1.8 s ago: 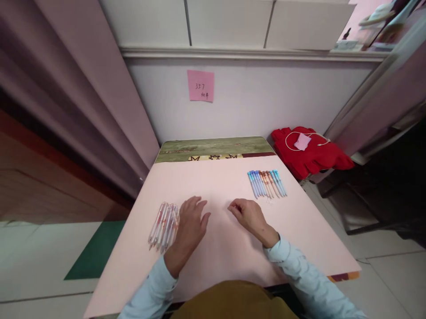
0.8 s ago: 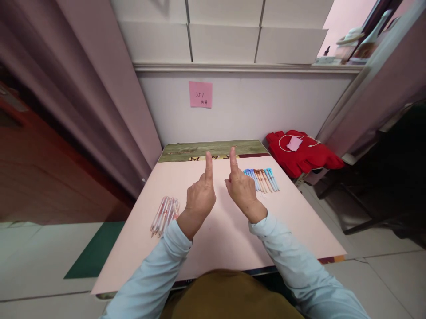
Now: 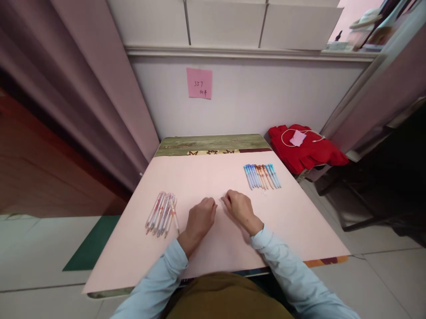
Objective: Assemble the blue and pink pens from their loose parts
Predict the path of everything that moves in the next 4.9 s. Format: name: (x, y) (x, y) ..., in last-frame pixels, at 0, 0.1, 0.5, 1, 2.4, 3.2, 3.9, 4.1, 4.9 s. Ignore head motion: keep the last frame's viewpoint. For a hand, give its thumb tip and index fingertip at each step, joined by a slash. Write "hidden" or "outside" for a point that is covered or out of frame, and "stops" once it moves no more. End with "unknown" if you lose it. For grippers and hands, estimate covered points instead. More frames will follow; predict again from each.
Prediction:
white and peach pen (upper barrel): (175, 215) (175, 215) (175, 215) (176, 210) (205, 182) (202, 218) (202, 215) (206, 200) (205, 168)
left hand: (214, 205)/(215, 207) (214, 211)/(214, 214) (206, 216)/(207, 216) (178, 221)/(174, 224) (209, 186)/(209, 187) (206, 159)/(215, 184) (204, 216)/(200, 219) (206, 202)/(204, 207) (204, 166)/(208, 166)
right hand: (225, 197)/(227, 198) (225, 202)/(229, 205) (225, 205)/(230, 210) (225, 205)/(230, 210) (224, 203)/(228, 209) (232, 156)/(228, 181) (244, 187)/(246, 186) (235, 180)/(236, 184) (214, 175)/(209, 181)

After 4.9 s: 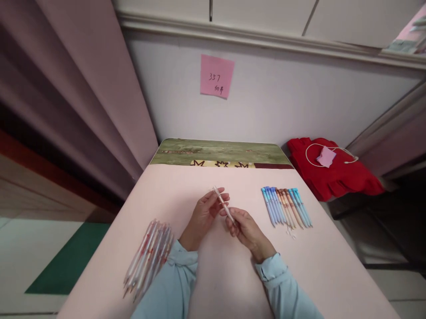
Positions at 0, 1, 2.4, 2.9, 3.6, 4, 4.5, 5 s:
white and peach pen (upper barrel): (223, 204) (223, 207) (223, 204) (222, 203) (223, 199) (216, 198) (199, 193) (200, 193)
left hand: (218, 194)/(222, 191) (223, 197)/(222, 200) (220, 193)/(218, 196) (219, 193)/(217, 197) (228, 198)/(227, 198) (219, 194)/(218, 197) (204, 190)/(203, 192) (205, 190)/(204, 192)
right hand: (231, 208)/(223, 214) (226, 219)/(229, 226) (232, 210)/(229, 220) (231, 210)/(229, 219) (234, 206)/(231, 216) (229, 212)/(233, 212) (238, 207)/(241, 207) (240, 202)/(236, 205)

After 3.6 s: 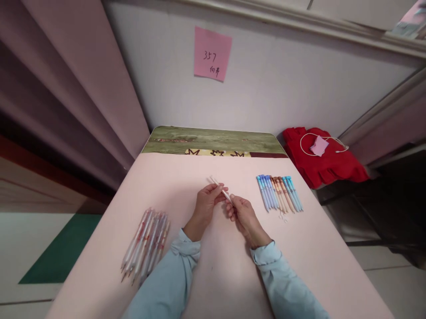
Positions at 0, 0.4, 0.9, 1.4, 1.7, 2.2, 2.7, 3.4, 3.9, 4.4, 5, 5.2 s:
white and peach pen (upper barrel): (219, 187) (212, 185) (194, 181) (195, 181) (196, 182) (207, 182) (199, 181) (212, 187) (216, 192) stops
white and peach pen (upper barrel): (163, 241) (163, 241) (163, 241) (163, 241) (163, 241) (163, 241) (163, 241) (163, 241) (163, 241) (169, 227) (218, 207) (217, 210)
translucent peach pen grip section: hidden hidden (239, 195) (234, 191) (234, 191) (234, 190) (233, 189) (234, 188) (239, 194) stops
thin white ink refill: hidden hidden (213, 188) (211, 189) (212, 189) (219, 193) (224, 191) stops
left hand: (224, 186)/(222, 187) (215, 182)/(214, 185) (200, 178)/(199, 180) (200, 178)/(199, 181) (201, 178)/(200, 181) (213, 181)/(212, 184) (206, 182)/(202, 182) (217, 191)/(216, 190) (160, 228)/(159, 233) (166, 249)/(166, 252) (222, 214)/(225, 213) (219, 213)/(223, 205)
right hand: (230, 194)/(227, 203) (225, 200)/(229, 199) (234, 195)/(237, 195) (236, 190)/(232, 193) (236, 190)/(237, 191) (226, 197)/(225, 195) (231, 195)/(231, 196) (238, 189)/(235, 189) (254, 201)/(250, 199) (248, 225)/(243, 223) (229, 230)/(223, 233) (230, 231)/(221, 237)

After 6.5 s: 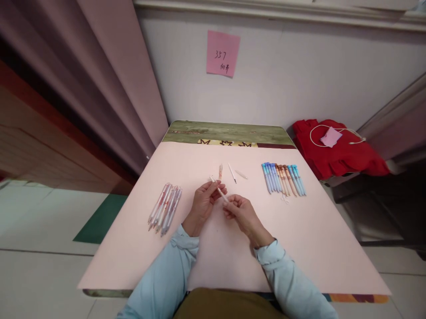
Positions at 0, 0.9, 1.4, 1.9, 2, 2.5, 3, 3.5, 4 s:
white and peach pen (upper barrel): (218, 188) (213, 185) (213, 184) (213, 185) (211, 184) (199, 180) (202, 181) (208, 174) (214, 174)
translucent peach pen grip section: hidden hidden hidden hidden (226, 204) (234, 202) (241, 182) (242, 177) (242, 181)
left hand: (218, 183)/(219, 183) (214, 181)/(215, 180) (214, 182)/(215, 181) (214, 181)/(214, 180) (212, 180)/(212, 179) (199, 177)/(200, 177) (203, 177)/(204, 178) (212, 171)/(212, 173) (216, 170)/(216, 172)
right hand: (223, 202)/(226, 205) (224, 200)/(224, 204) (221, 201)/(225, 200) (224, 198)/(223, 202) (224, 198)/(222, 205) (235, 200)/(237, 207) (241, 184)/(242, 186) (243, 177)/(243, 178) (221, 194)/(223, 200)

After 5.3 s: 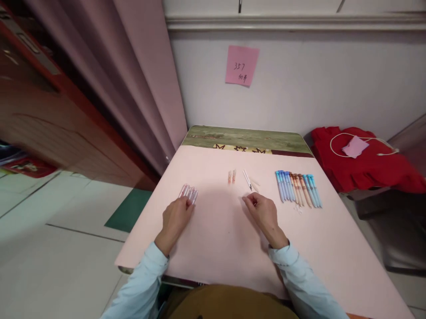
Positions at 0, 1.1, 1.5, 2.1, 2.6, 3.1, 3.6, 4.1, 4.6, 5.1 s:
white and lilac pen (upper barrel): (194, 198) (228, 193) (238, 191) (235, 186) (234, 186) (235, 187) (236, 183) (234, 185) (224, 179) (214, 178)
translucent lilac pen grip section: hidden hidden hidden hidden hidden hidden hidden hidden (244, 207) (257, 189)
left hand: (191, 204)/(190, 206) (232, 192)/(227, 197) (238, 186)/(244, 186) (243, 193)/(242, 195) (242, 191)/(241, 194) (244, 192)/(242, 195) (243, 183)/(240, 186) (240, 185)/(236, 187) (231, 180)/(227, 183) (221, 180)/(217, 182)
right hand: (246, 197)/(248, 204) (232, 207)/(229, 209) (247, 202)/(239, 208) (241, 206)/(238, 214) (243, 202)/(243, 207) (246, 200)/(242, 207) (249, 191)/(241, 202) (243, 195)/(241, 203) (242, 202)/(241, 207) (259, 191)/(260, 191)

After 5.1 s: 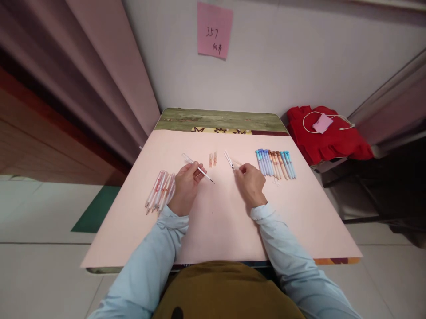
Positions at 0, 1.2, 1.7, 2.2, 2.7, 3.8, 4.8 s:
white and lilac pen (upper barrel): (191, 161) (203, 159) (207, 158) stops
white and pale pink pen: (170, 193) (170, 193) (170, 193) (177, 185) (209, 177) (217, 174) (215, 174)
thin white ink refill: (206, 175) (225, 162) (226, 161) (228, 165) stops
left hand: (199, 161)/(195, 164) (204, 163)/(202, 160) (203, 169)/(201, 167) (175, 195)/(172, 197) (209, 179)/(209, 182) (222, 171)/(222, 174) (219, 169)/(219, 172)
right hand: (239, 170)/(241, 171) (231, 171)/(232, 173) (230, 170)/(231, 172) (227, 177)/(229, 180) (215, 191)/(210, 198) (222, 186)/(220, 191) (225, 180)/(219, 190)

